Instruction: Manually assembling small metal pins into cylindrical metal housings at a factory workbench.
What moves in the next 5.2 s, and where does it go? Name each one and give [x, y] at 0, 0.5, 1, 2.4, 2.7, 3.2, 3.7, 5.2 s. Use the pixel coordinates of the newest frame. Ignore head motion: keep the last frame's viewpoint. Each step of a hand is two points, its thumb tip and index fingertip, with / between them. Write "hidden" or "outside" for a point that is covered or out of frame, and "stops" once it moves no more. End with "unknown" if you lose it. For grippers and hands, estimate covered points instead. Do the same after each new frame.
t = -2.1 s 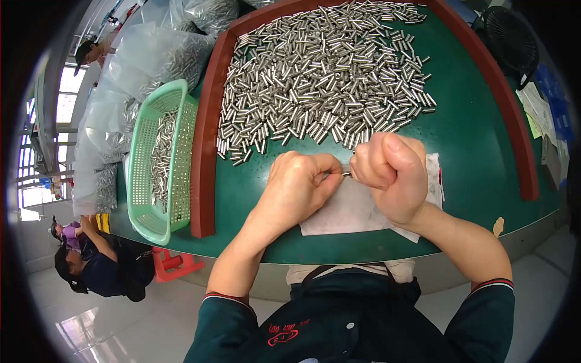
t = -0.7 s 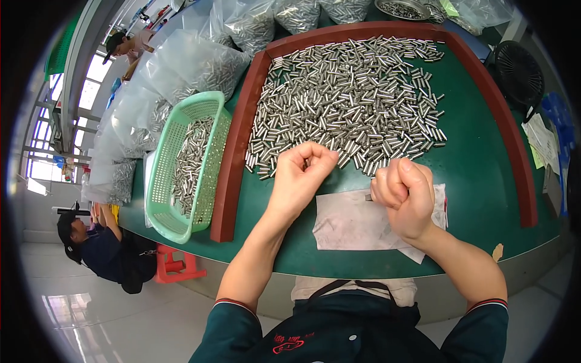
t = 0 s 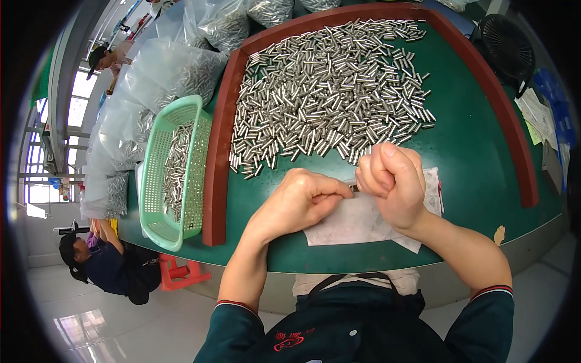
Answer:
small silver metal cylinder: [350, 189] [349, 190] [350, 190] [324, 156] hidden hidden hidden hidden
small silver metal cylinder: hidden hidden hidden hidden hidden [337, 148] [346, 190] [348, 190]
left hand: [338, 199]/[341, 190] [337, 194]/[334, 192] [339, 194]/[334, 192] [317, 154]/[331, 150] [299, 139]/[308, 160] [332, 156]/[325, 153] [335, 202]/[334, 192] [336, 196]/[329, 194]
right hand: [379, 147]/[391, 185] [397, 138]/[400, 181] [392, 141]/[399, 183] unknown

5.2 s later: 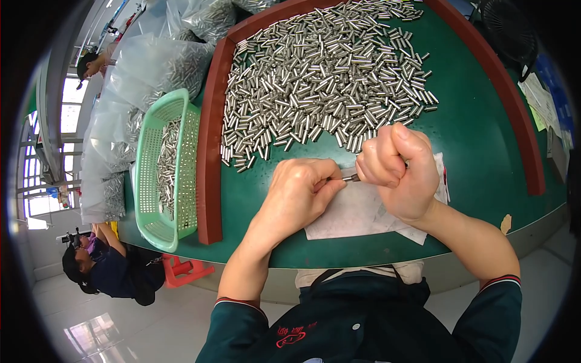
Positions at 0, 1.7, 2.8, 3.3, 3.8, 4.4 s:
left hand: [334, 186]/[326, 184] [296, 132]/[299, 147] [334, 184]/[331, 184] stops

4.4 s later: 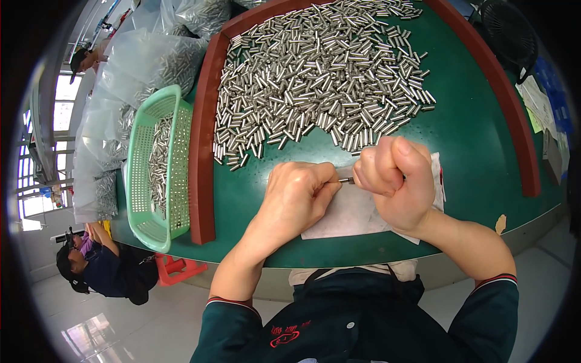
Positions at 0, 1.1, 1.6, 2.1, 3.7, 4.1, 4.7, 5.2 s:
small silver metal cylinder: [343, 181] [317, 147] [313, 146] hidden hidden hidden hidden hidden
small silver metal cylinder: hidden hidden hidden [310, 128] [343, 177] [343, 178] [343, 176] [287, 130]
left hand: [330, 185]/[325, 185] [309, 151]/[315, 143] [301, 143]/[319, 142] [301, 139]/[296, 136] [331, 182]/[326, 182] [331, 182]/[327, 182] [328, 181]/[323, 181] [277, 132]/[289, 129]
right hand: [395, 135]/[397, 183] [384, 134]/[393, 177] [386, 130]/[395, 175] [388, 128]/[395, 173] [393, 128]/[400, 171] [391, 130]/[398, 173] [380, 135]/[390, 174] [388, 130]/[396, 174]

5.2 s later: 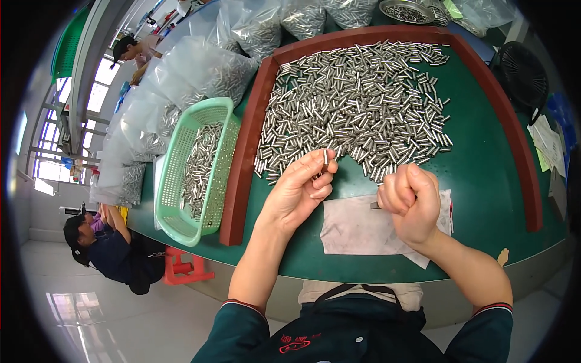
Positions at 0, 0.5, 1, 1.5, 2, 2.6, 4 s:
small silver metal cylinder: hidden hidden [334, 163] [339, 170] [370, 209] [370, 209] hidden
left hand: [317, 158]/[328, 157] [320, 164]/[317, 162] [320, 168]/[324, 160] [329, 172]/[334, 165] [361, 211]/[357, 211] [360, 211]/[354, 212] [318, 149]/[333, 170]
right hand: [408, 167]/[411, 204] [407, 165]/[410, 202] [406, 164]/[410, 201] [406, 163]/[410, 200] [421, 163]/[420, 203] [422, 164]/[421, 202] [413, 163]/[416, 203]

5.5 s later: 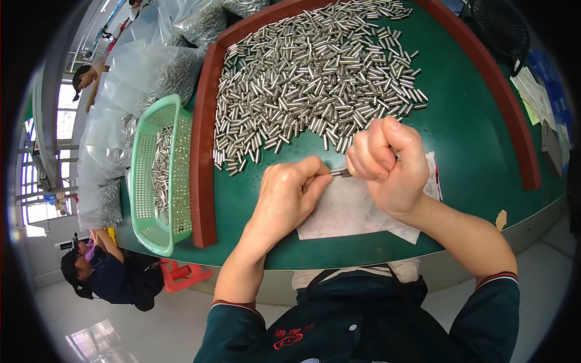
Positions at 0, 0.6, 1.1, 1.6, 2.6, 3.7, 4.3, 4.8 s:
small silver metal cylinder: [335, 173] [337, 172] [304, 148] [298, 140] hidden hidden hidden hidden
small silver metal cylinder: hidden hidden hidden hidden [326, 142] [336, 176] [335, 175] [296, 144]
left hand: [323, 179]/[317, 178] [327, 176]/[322, 176] [293, 151]/[293, 153] [289, 145]/[301, 133] [318, 145]/[319, 136] [324, 180]/[320, 180] [323, 179]/[318, 179] [287, 147]/[296, 139]

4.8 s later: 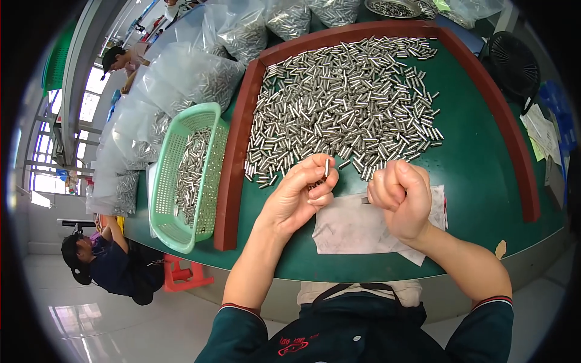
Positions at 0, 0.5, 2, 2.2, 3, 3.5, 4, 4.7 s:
small silver metal cylinder: hidden hidden [356, 201] [357, 202] [356, 199] [335, 161] hidden hidden
left hand: [319, 170]/[328, 164] [318, 166]/[333, 164] [347, 204]/[343, 202] [349, 204]/[344, 203] [347, 201]/[342, 200] [324, 170]/[328, 170] [341, 184]/[334, 175] [302, 160]/[300, 163]

